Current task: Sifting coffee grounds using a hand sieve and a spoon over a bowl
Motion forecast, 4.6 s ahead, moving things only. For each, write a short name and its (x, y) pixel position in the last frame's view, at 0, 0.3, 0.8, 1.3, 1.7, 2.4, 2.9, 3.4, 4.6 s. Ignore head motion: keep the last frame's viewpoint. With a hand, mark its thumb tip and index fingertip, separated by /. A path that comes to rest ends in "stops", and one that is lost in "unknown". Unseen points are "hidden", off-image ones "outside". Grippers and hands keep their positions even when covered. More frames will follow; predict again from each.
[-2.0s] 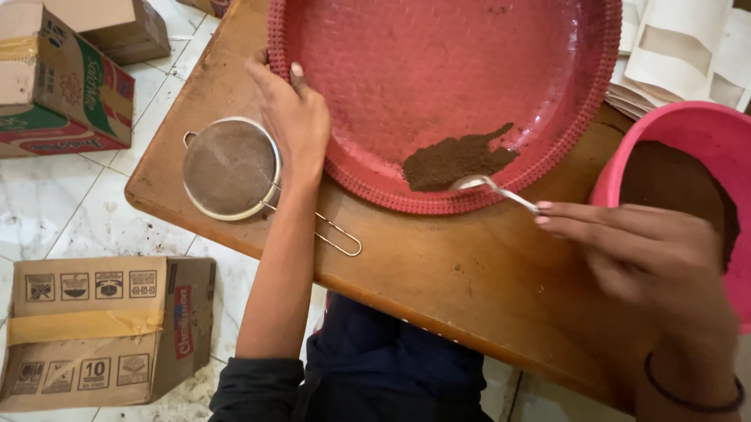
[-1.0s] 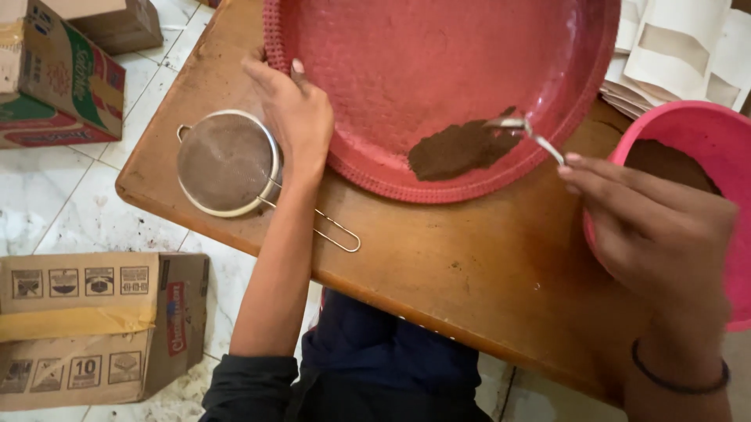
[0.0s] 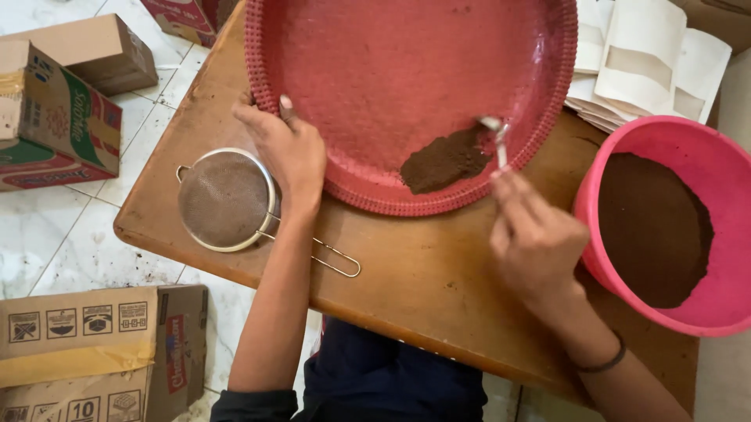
large red round tray: (411, 64) (414, 64) (413, 63) (413, 65) (417, 69) (413, 69) (407, 50) (403, 48) (398, 70)
metal spoon: (501, 147) (523, 130) (500, 130) (484, 131) (465, 143) (462, 146) (538, 129) (493, 130) (570, 160)
left hand: (283, 103)/(247, 93) (280, 101)/(244, 93) (278, 100)/(246, 91) (277, 102)/(247, 94) (276, 98)/(253, 95) (276, 100)/(257, 96) (273, 93)/(246, 88) (272, 93)/(235, 82) (275, 100)/(250, 90)
right hand: (509, 198)/(490, 176) (528, 177)/(513, 159) (510, 172)/(496, 163) (502, 186)/(486, 178) (509, 199)/(471, 177) (505, 195)/(474, 182) (564, 197)/(565, 176) (508, 180)/(498, 166) (582, 215)/(597, 210)

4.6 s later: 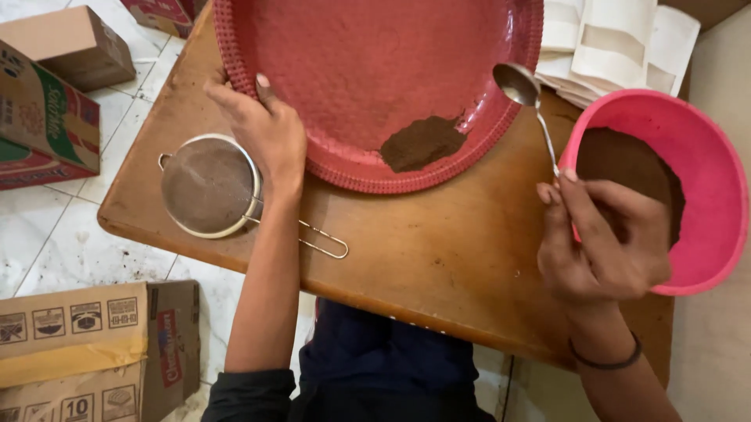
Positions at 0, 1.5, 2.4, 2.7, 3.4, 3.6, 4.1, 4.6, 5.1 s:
metal spoon: (543, 127) (447, 92) (500, 112) (476, 137) (486, 119) (470, 135) (466, 140) (468, 139) (479, 131)
right hand: (556, 180)/(570, 174) (475, 118)/(474, 81) (515, 138)/(515, 119) (492, 178)/(486, 144) (494, 157)/(496, 127) (471, 175)/(477, 144) (469, 176)/(473, 152) (470, 176)/(475, 152) (482, 170)/(487, 144)

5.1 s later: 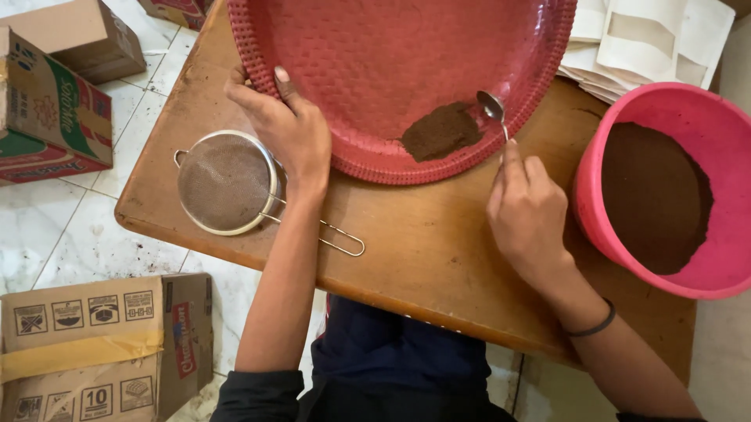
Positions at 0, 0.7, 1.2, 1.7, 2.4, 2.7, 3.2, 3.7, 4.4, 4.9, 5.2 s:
large red round tray: (401, 38) (403, 37) (404, 54) (407, 46) (409, 37) (411, 36) (394, 41) (384, 32) (393, 16) outside (420, 18)
metal spoon: (503, 127) (488, 102) (462, 111) (451, 119) (451, 138) (461, 150) (549, 167) (527, 180) (517, 195) (512, 213) (512, 213)
left hand: (275, 74)/(250, 72) (277, 74)/(251, 73) (272, 72)/(244, 68) (277, 75)/(249, 71) (276, 72)/(251, 71) (278, 72)/(251, 70) (268, 73)/(247, 77) (263, 75)/(233, 70) (269, 71)/(226, 68) (252, 49)/(216, 36) (228, 49)/(200, 40)
right hand: (506, 168)/(511, 141) (499, 150)/(504, 123) (497, 162)/(481, 127) (465, 158)/(463, 131) (473, 167)/(465, 145) (485, 176)/(476, 155) (537, 219)/(552, 183) (479, 235)/(527, 189) (476, 239)/(520, 193) (526, 179)/(602, 120) (552, 140)/(582, 94)

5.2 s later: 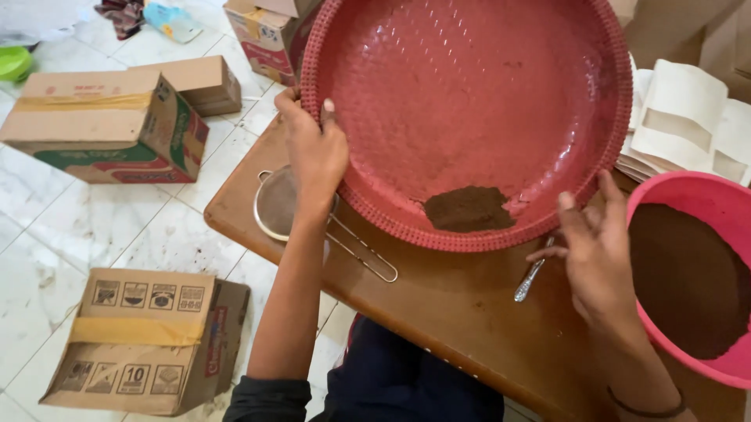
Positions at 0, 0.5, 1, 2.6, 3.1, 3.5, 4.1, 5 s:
large red round tray: (466, 96) (462, 124) (496, 120) (729, 106) outside outside outside outside
metal hand sieve: (285, 204) (285, 204) (285, 204) (432, 171) (604, 221) (692, 228) (717, 228) outside
left hand: (323, 103)/(305, 95) (311, 102)/(297, 98) (304, 229)/(305, 230) (387, 176)/(349, 174) (529, 206)/(514, 192) (614, 203)/(587, 201) (640, 203)/(602, 200) (688, 223)/(648, 217)
right hand: (566, 198)/(597, 166) (548, 199)/(548, 185) (578, 204)/(591, 181) outside outside outside outside outside

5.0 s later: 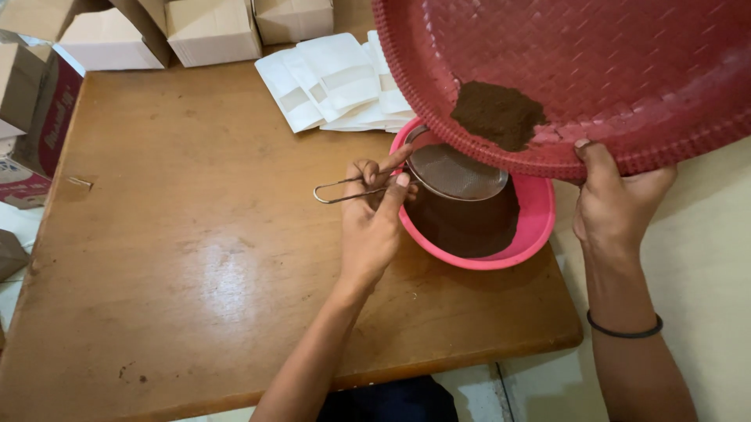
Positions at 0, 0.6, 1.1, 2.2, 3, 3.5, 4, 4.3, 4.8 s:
large red round tray: (581, 41) (558, 65) (560, 73) (571, 89) (577, 94) (590, 100) (602, 101) (611, 107) (597, 91)
metal hand sieve: (456, 168) (454, 167) (457, 169) (460, 165) (467, 163) (475, 164) (473, 162) stops
left hand: (403, 175)/(376, 186) (403, 176)/(377, 183) (408, 177)/(384, 183) (411, 172)/(387, 180) (417, 173)/(391, 181) (424, 176)/(400, 180) (422, 173)/(397, 178) stops
right hand: (584, 141)/(613, 120) (570, 147)/(587, 140) (575, 153)/(601, 140) (584, 160)/(647, 147) (589, 161)/(660, 157) (597, 166)/(671, 161) (601, 167)/(680, 171) (595, 170)/(676, 182) (604, 167)/(682, 172)

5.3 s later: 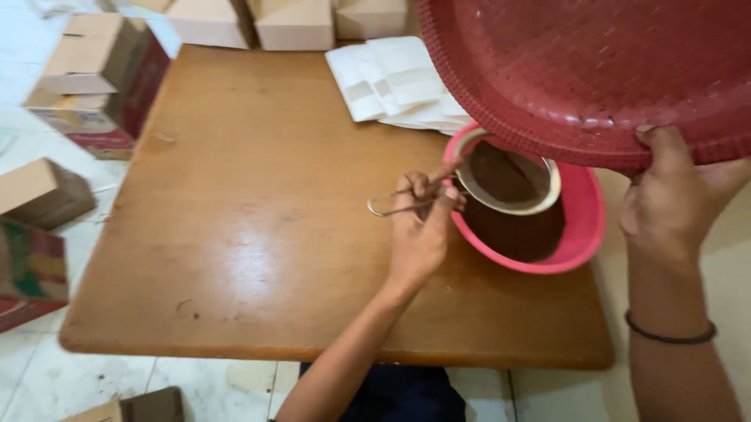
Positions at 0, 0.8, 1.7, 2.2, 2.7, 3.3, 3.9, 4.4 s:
large red round tray: (604, 41) (353, 41) (269, 177) (260, 185) stops
metal hand sieve: (507, 173) (473, 207) (451, 205) (470, 202) (508, 168) (475, 147) (387, 138) (363, 148)
pink bowl of coffee grounds: (524, 197) (524, 197) (524, 197) (524, 197) (524, 197) (515, 191) (424, 210) (392, 211)
left hand: (451, 190)/(427, 197) (440, 228)/(421, 243) (442, 236)/(426, 243) (449, 229)/(440, 243) (464, 210)/(440, 221) (419, 193)/(392, 207) (328, 198)/(298, 220) (288, 195)/(260, 210)
right hand: (644, 128)/(705, 94) (476, 95)/(466, 85) (375, 150)/(373, 147) (389, 119)/(395, 131) (650, 167)/(641, 193) (556, 252)/(552, 257) (485, 263)/(482, 251) (504, 226)/(536, 208)

